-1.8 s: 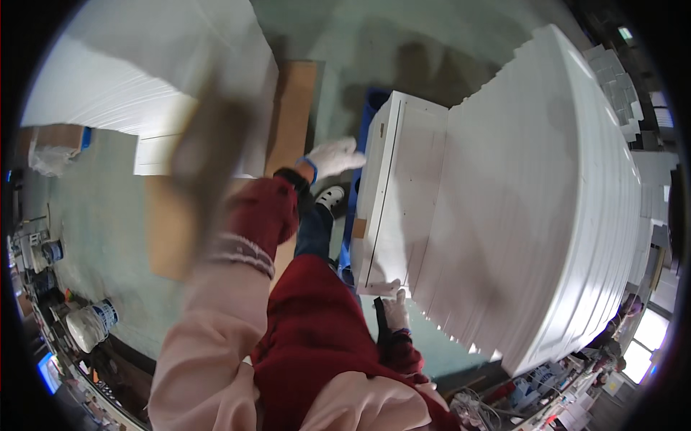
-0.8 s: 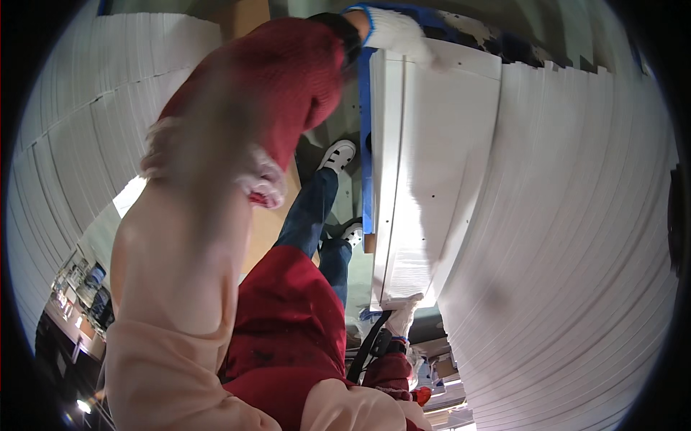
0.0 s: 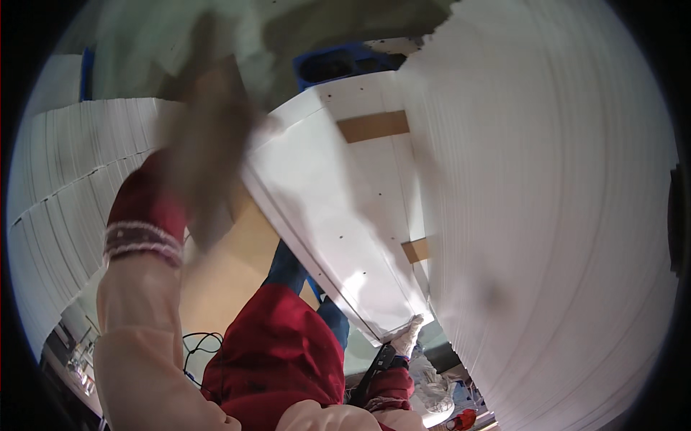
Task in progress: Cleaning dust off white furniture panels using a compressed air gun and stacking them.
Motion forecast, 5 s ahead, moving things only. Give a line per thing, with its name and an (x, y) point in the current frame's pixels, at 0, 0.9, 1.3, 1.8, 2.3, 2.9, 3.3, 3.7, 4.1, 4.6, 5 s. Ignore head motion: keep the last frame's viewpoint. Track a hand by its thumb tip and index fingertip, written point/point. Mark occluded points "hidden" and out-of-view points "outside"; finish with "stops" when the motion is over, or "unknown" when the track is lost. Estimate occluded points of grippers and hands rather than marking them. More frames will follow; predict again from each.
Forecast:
white furniture panel: (329, 221) (381, 425) outside outside outside (435, 430) outside outside outside outside (420, 424)
yellow air gun with hose: hidden hidden (495, 425) (495, 425) (495, 425) (495, 425) (495, 425) (491, 420) outside outside (476, 425)
left hand: (267, 132)/(270, 135) (299, 340)/(300, 330) (413, 354)/(408, 344) (468, 405)/(463, 396) (462, 405)/(458, 395) (457, 401)/(459, 386) (471, 402)/(467, 390) (546, 341)/(544, 335) (530, 371)/(528, 367) (460, 413)/(454, 416) (429, 417)/(427, 418)
right hand: (421, 318)/(411, 310) (406, 417)/(404, 408) (379, 430)/(377, 422) outside outside/(358, 428) (385, 426)/(373, 428) (476, 424)/(471, 424) (490, 414)/(484, 416) (509, 417)/(508, 413) (484, 422)/(474, 418) (477, 411)/(471, 409)

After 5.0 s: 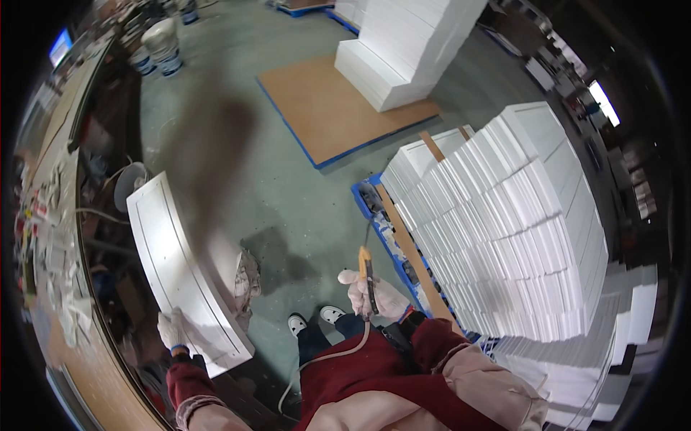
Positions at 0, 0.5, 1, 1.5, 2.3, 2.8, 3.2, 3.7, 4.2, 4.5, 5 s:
white furniture panel: (181, 278) (182, 276) (189, 291) (221, 424) outside outside outside outside outside outside outside
yellow air gun with hose: (366, 269) (313, 323) (278, 381) (378, 401) outside outside (397, 429) outside (352, 430) (340, 419) (352, 424)
left hand: (174, 310)/(162, 314) (167, 304)/(169, 305) (181, 316)/(183, 305) outside outside outside outside outside outside outside outside
right hand: (358, 284)/(344, 283) (319, 342)/(299, 336) (295, 383)/(288, 383) (397, 396)/(372, 415) (362, 411)/(353, 408) (330, 427)/(321, 422) (393, 404)/(389, 402) (313, 417)/(307, 412) (356, 402)/(351, 398) (345, 393)/(341, 390) (359, 405)/(352, 402)

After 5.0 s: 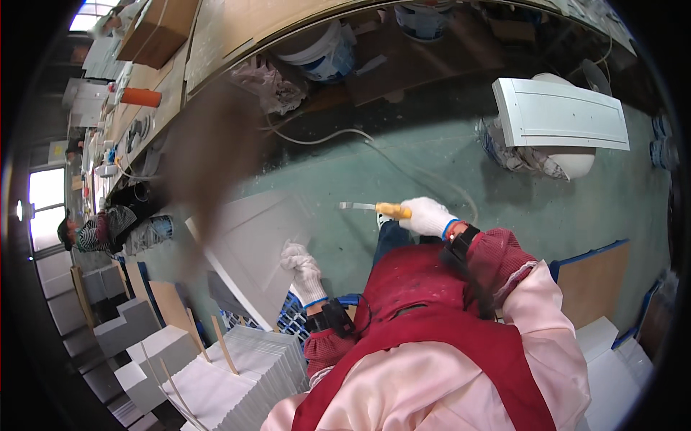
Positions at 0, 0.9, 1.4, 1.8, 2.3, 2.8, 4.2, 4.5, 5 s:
white furniture panel: (250, 246) (258, 290) (257, 301) (299, 287) (349, 153) outside outside stops
white furniture panel: (564, 113) (564, 113) (564, 113) (564, 113) (564, 113) (564, 113) (555, 116) (547, 109) (550, 101)
yellow air gun with hose: (392, 210) (367, 235) (358, 248) (386, 215) (447, 194) (485, 200) (463, 211) (475, 226) (464, 239)
left hand: (286, 247)/(283, 254) (282, 275)/(282, 286) (294, 292)/(294, 295) (287, 298)/(291, 291) (259, 188)/(271, 172) outside (497, 102)/(489, 105) (485, 89)/(481, 94) (491, 78)/(484, 85)
right hand: (398, 224)/(399, 216) (377, 248)/(375, 240) (360, 260)/(353, 248) (397, 233)/(396, 228) (446, 216)/(448, 213) (469, 208)/(469, 207) (445, 216)/(444, 219) (454, 230)/(456, 230) (446, 242)/(448, 239)

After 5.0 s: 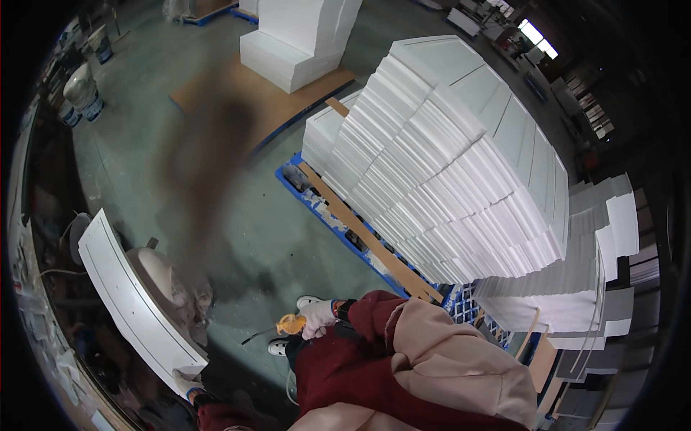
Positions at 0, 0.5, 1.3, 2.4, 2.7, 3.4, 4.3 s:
white furniture panel: (132, 307) (134, 307) (126, 317) outside outside outside (378, 411)
yellow air gun with hose: (290, 324) (286, 335) (282, 336) (341, 414) (349, 413) (334, 395) (311, 354)
left hand: (167, 369)/(174, 365) (166, 368)/(174, 366) (166, 387)/(153, 384) outside outside (429, 416)/(418, 418) (408, 404)/(402, 410)
right hand: (306, 337)/(302, 335) (302, 347)/(297, 344) (294, 349)/(296, 344) (352, 410)/(339, 410) (355, 406)/(346, 407) (333, 388)/(331, 389) (315, 347)/(308, 349)

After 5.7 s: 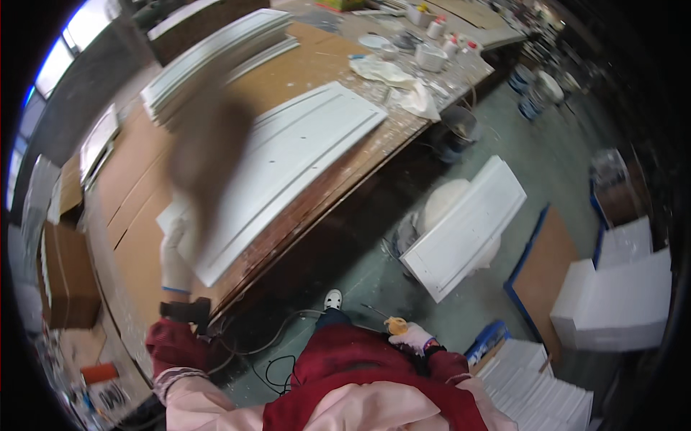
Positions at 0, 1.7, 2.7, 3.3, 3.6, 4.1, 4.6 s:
white furniture panel: (275, 167) (274, 109) stops
white furniture panel: (466, 228) (443, 227) (473, 238) (470, 346) outside outside outside
yellow air gun with hose: (396, 325) outside (471, 338) (481, 352) (430, 398) (375, 384) (366, 361)
left hand: (176, 224)/(183, 217) (394, 274)/(391, 259) (421, 274)/(421, 272) outside outside outside outside
right hand: (388, 340)/(389, 336) outside (460, 345)/(459, 337) (471, 369)/(467, 361) (432, 409)/(420, 403) (384, 382)/(376, 375) (376, 367)/(365, 361)

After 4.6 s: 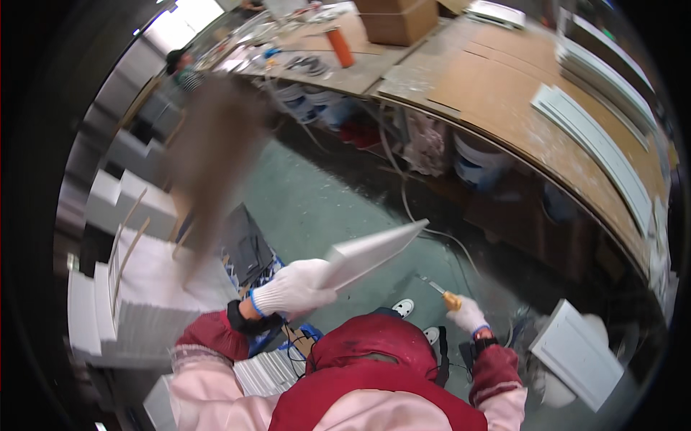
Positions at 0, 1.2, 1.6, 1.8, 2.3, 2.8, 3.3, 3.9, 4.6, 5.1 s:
white furniture panel: (367, 254) (369, 338) (373, 331) (384, 314) (514, 265) (602, 170) (611, 158) stops
yellow air gun with hose: (451, 301) (429, 326) (450, 334) (457, 357) (455, 360) (484, 344) (490, 330) (455, 361) (445, 383) (459, 404)
left hand: (327, 293)/(323, 286) (342, 336)/(345, 330) (344, 333)/(348, 325) (356, 320)/(357, 308) (292, 236)/(303, 209) (539, 109)/(545, 116) (554, 75)/(552, 69) (541, 323)/(531, 324) (544, 298)/(549, 299) (550, 267)/(551, 269)
right hand: (447, 312)/(449, 300) (430, 338)/(428, 331) (448, 345)/(447, 337) (453, 365)/(458, 359) (446, 363)/(448, 363) (472, 340)/(472, 341) (479, 324)/(475, 328) (449, 351)/(448, 352) (438, 376)/(440, 375) (455, 393)/(459, 392)

